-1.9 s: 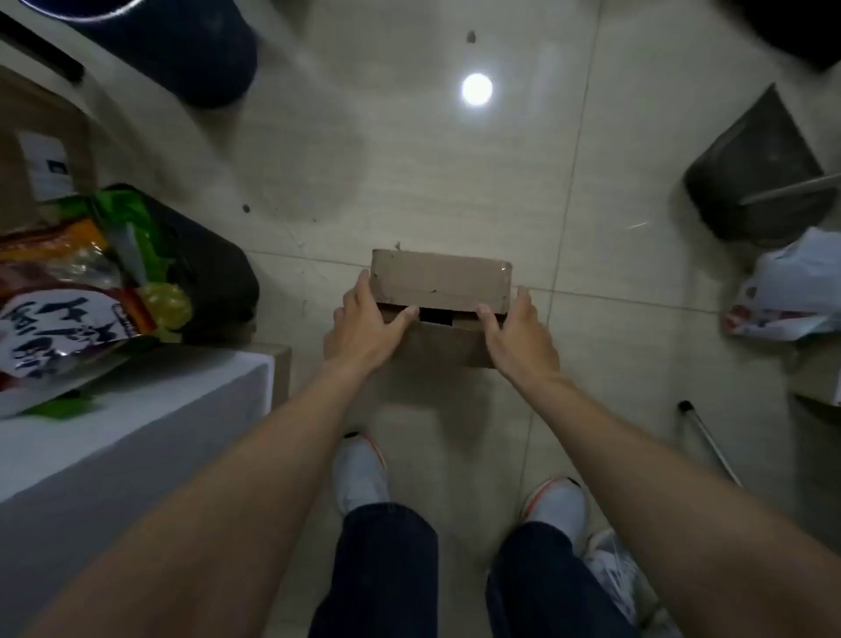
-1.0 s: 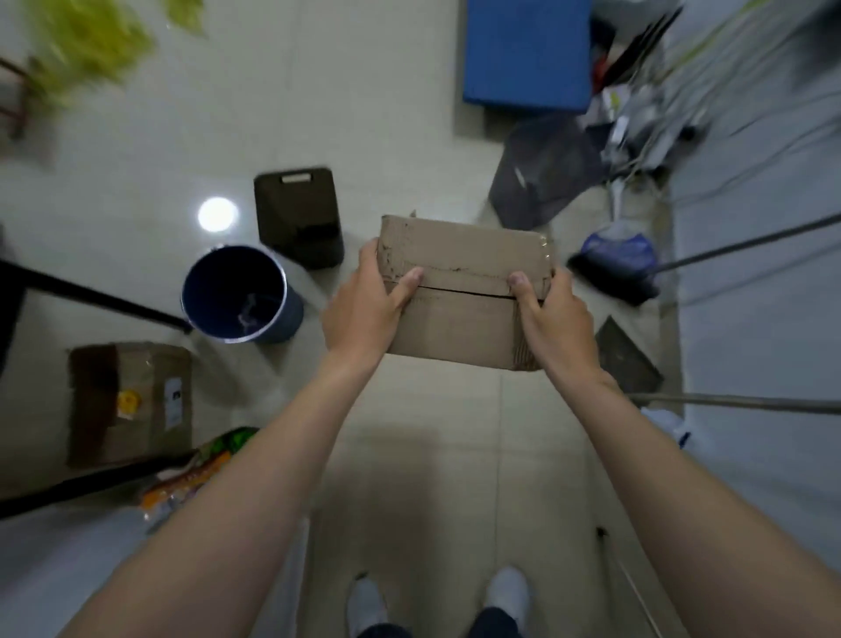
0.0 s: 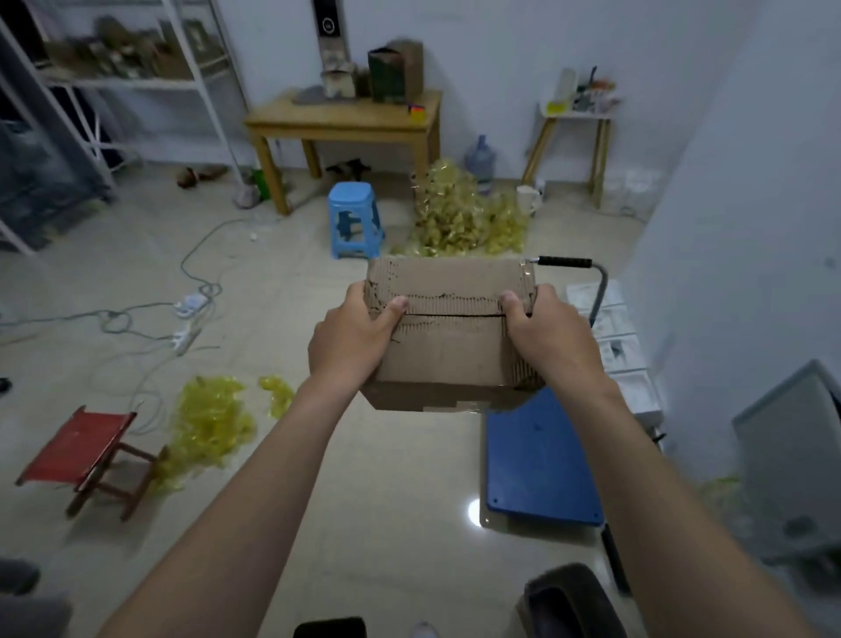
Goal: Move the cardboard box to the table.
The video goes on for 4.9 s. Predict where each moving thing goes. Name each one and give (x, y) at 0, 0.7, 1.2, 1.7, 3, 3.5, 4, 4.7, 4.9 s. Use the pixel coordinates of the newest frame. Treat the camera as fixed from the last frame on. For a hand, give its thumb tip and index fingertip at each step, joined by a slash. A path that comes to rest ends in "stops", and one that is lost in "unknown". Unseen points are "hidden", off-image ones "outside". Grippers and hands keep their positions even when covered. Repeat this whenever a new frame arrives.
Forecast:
plain brown cardboard box: (451, 334) (389, 170) (324, 137) (277, 110) (267, 79) (296, 81) (318, 91) (352, 98) (359, 101)
left hand: (401, 293)/(375, 290) (356, 122)/(345, 134) (291, 98)/(284, 110) (244, 80)/(243, 90) (247, 56)/(243, 63) (281, 60)/(278, 67) (305, 71)/(301, 76) (342, 81)/(339, 86) (349, 83)/(344, 88)
right hand: (509, 290)/(529, 308) (416, 125)/(429, 141) (339, 94)/(352, 103) (285, 75)/(298, 75) (272, 59)/(280, 63) (301, 63)/(307, 67) (324, 74)/(330, 78) (357, 82)/(364, 86) (364, 84)/(371, 87)

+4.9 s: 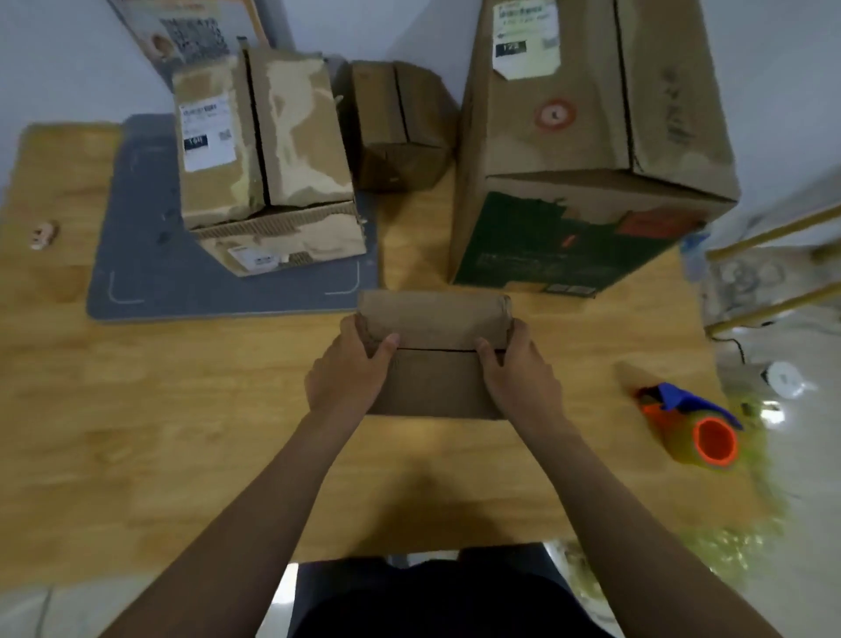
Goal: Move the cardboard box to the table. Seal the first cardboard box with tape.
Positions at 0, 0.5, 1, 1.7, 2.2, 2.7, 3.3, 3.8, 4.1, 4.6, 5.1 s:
plain brown cardboard box: (434, 353) (448, 341) (452, 363) (457, 399) (488, 443) (466, 443) stops
blue and orange tape dispenser: (691, 424) (691, 424) (691, 424) (691, 424) (691, 424) (683, 420) (649, 402) (505, 349) (476, 337) (481, 338) (483, 358)
left hand: (393, 331)/(360, 325) (412, 328)/(378, 312) (421, 349)/(394, 336) (429, 390)/(385, 370) (570, 440)/(554, 404) (638, 456)/(626, 427) (582, 426)/(575, 407) (415, 362)/(426, 375) (380, 356)/(412, 384) (401, 362)/(411, 386) (398, 370)/(398, 393)
right hand: (481, 340)/(507, 328) (499, 332)/(527, 310) (510, 357)/(527, 335) (511, 393)/(526, 370) (639, 444)/(638, 411) (708, 445)/(711, 429) (694, 443)/(705, 424) (559, 370)/(566, 360) (523, 358)/(529, 344) (524, 366)/(532, 347) (533, 382)/(542, 358)

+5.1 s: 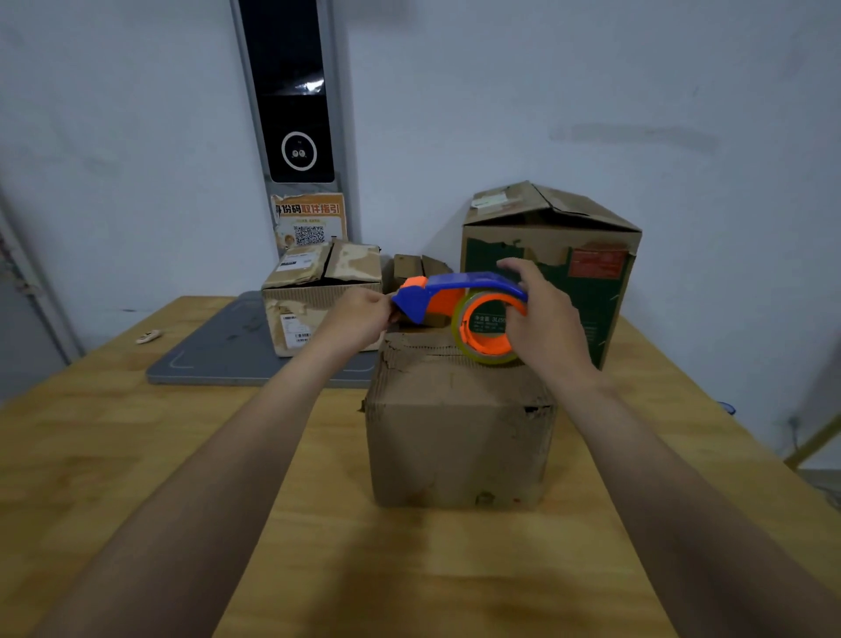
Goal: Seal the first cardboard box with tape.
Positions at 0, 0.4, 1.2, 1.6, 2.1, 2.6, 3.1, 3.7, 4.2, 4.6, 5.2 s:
plain brown cardboard box: (460, 421) (460, 421) (460, 421) (460, 421) (460, 421) (460, 421) (460, 421) (451, 427) (429, 428) stops
blue and orange tape dispenser: (467, 313) (475, 311) (488, 323) (486, 333) (483, 335) (482, 336) (481, 336) (468, 334) (446, 335) (445, 330) (498, 315)
left hand: (392, 300)/(390, 322) (394, 293)/(385, 335) (353, 321)/(338, 352) (351, 344)/(342, 373) (357, 350)/(346, 381) (378, 367)/(393, 382) (353, 328)/(365, 349) (408, 378)/(384, 378) (397, 380)/(383, 334) (401, 379)/(386, 336) (404, 381)/(376, 341)
right hand: (507, 309)/(502, 261) (526, 313)/(509, 257) (535, 319)/(512, 271) (526, 324)/(503, 279) (521, 324)/(498, 279) (522, 325)/(499, 279) (519, 325)/(497, 283) (508, 329)/(487, 283) (481, 328)/(463, 284) (480, 324)/(454, 279) (553, 315)/(509, 272)

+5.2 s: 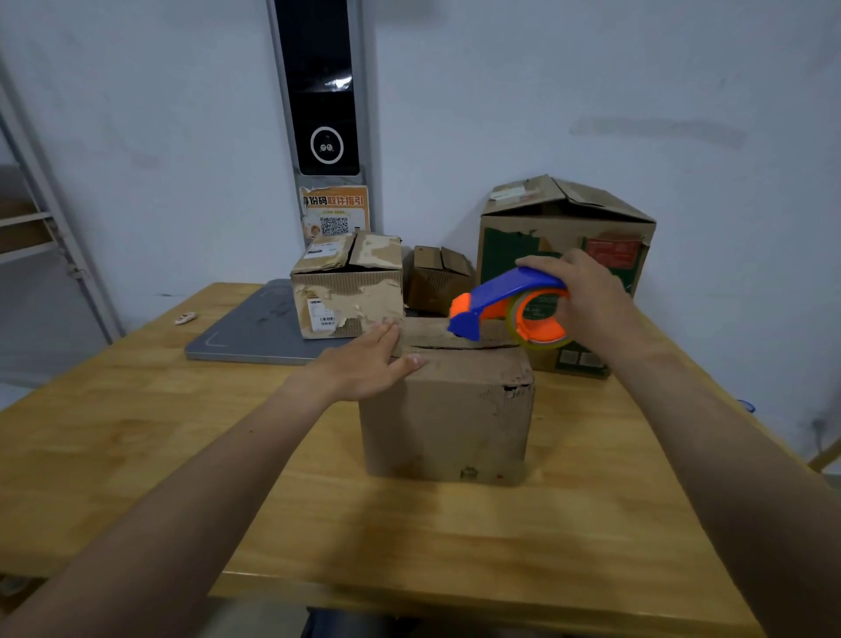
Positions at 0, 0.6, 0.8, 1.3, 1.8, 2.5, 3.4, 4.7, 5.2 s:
plain brown cardboard box: (445, 400) (429, 395) (426, 397) (426, 398) (427, 399) (430, 399) (370, 399) stops
blue and orange tape dispenser: (513, 304) (513, 321) (514, 330) (514, 331) (521, 328) (562, 337) (501, 342) (532, 369) (553, 366)
left hand: (421, 357)/(396, 321) (401, 352)/(383, 318) (405, 354)/(385, 320) (475, 391)/(454, 324) (474, 390)/(451, 327) (477, 392)/(450, 328) (463, 395)/(452, 328) (476, 402)/(447, 330) (470, 418)/(446, 328)
right hand: (563, 299)/(522, 258) (557, 313)/(527, 272) (556, 329)/(530, 286) (557, 330)/(532, 287) (557, 327)/(531, 283) (598, 338)/(574, 293) (541, 344)/(521, 298) (576, 368)/(549, 325) (593, 373)/(573, 323)

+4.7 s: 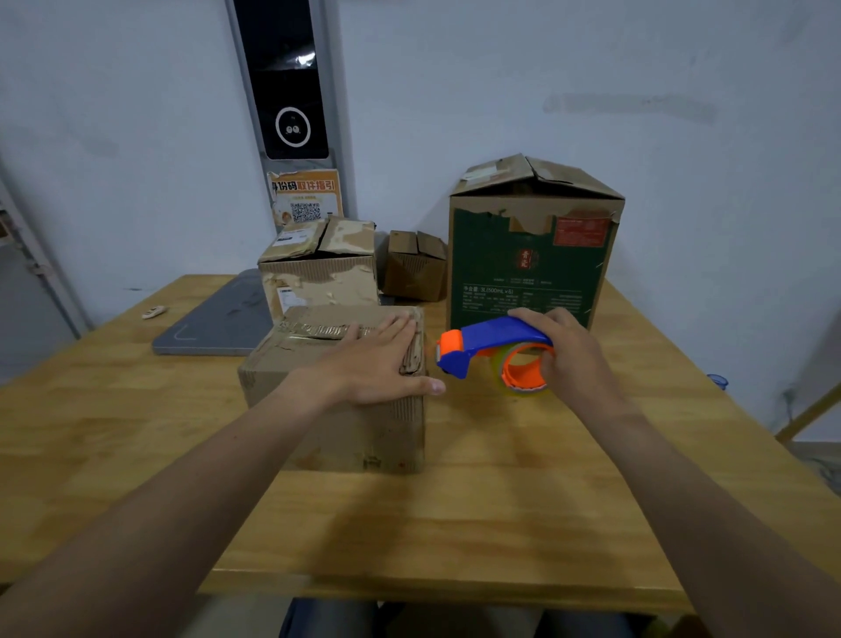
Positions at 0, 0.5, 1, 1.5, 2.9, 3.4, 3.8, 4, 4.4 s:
plain brown cardboard box: (339, 391) (341, 391) (344, 392) (341, 389) (343, 389) (422, 398) (419, 391) stops
blue and orange tape dispenser: (497, 350) (519, 347) (523, 355) (502, 351) (530, 424) (564, 421) (543, 429) stops
left hand: (442, 385)/(414, 314) (437, 402)/(413, 311) (436, 403)/(414, 312) (431, 404)/(414, 312) (442, 390)/(409, 317) (421, 421)/(458, 345) (361, 338)/(393, 324) (380, 324)/(400, 309) (397, 324)/(407, 311)
right hand: (545, 348)/(517, 305) (562, 352)/(541, 303) (564, 352)/(537, 308) (533, 336)/(506, 305) (518, 406)/(554, 398) (545, 396)/(589, 408) (432, 326)/(416, 307) (405, 345)/(397, 327) (420, 362)/(401, 349)

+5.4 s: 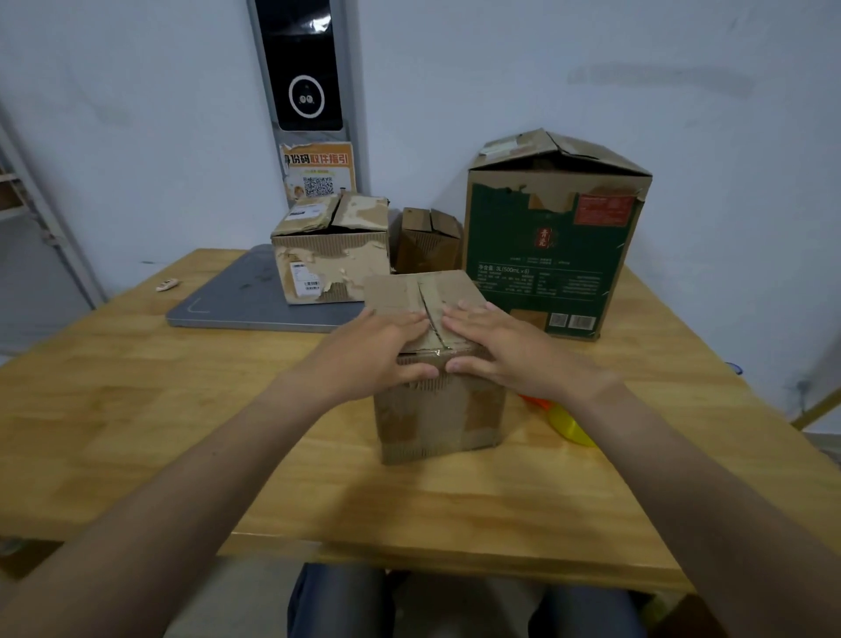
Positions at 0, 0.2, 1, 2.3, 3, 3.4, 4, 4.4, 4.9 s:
plain brown cardboard box: (434, 367) (429, 359) (431, 349) (423, 346) stops
blue and orange tape dispenser: (561, 418) (561, 418) (562, 376) (496, 234) (534, 282) (536, 305) (521, 312) (519, 308) (510, 316)
left hand: (441, 370)/(433, 315) (426, 363)/(426, 305) (460, 338)/(464, 305) (419, 204)/(407, 221) (361, 269)/(342, 299) (336, 306)/(315, 341) (334, 312)/(314, 346) (331, 309)/(312, 342) (350, 322)/(348, 353)
right hand: (448, 364)/(441, 312) (444, 359)/(440, 306) (587, 380)/(592, 363) (525, 239)/(533, 200) (588, 291)/(563, 229) (584, 313)/(565, 257) (566, 321)/(552, 268) (562, 318)/(553, 265) (561, 327)/(538, 275)

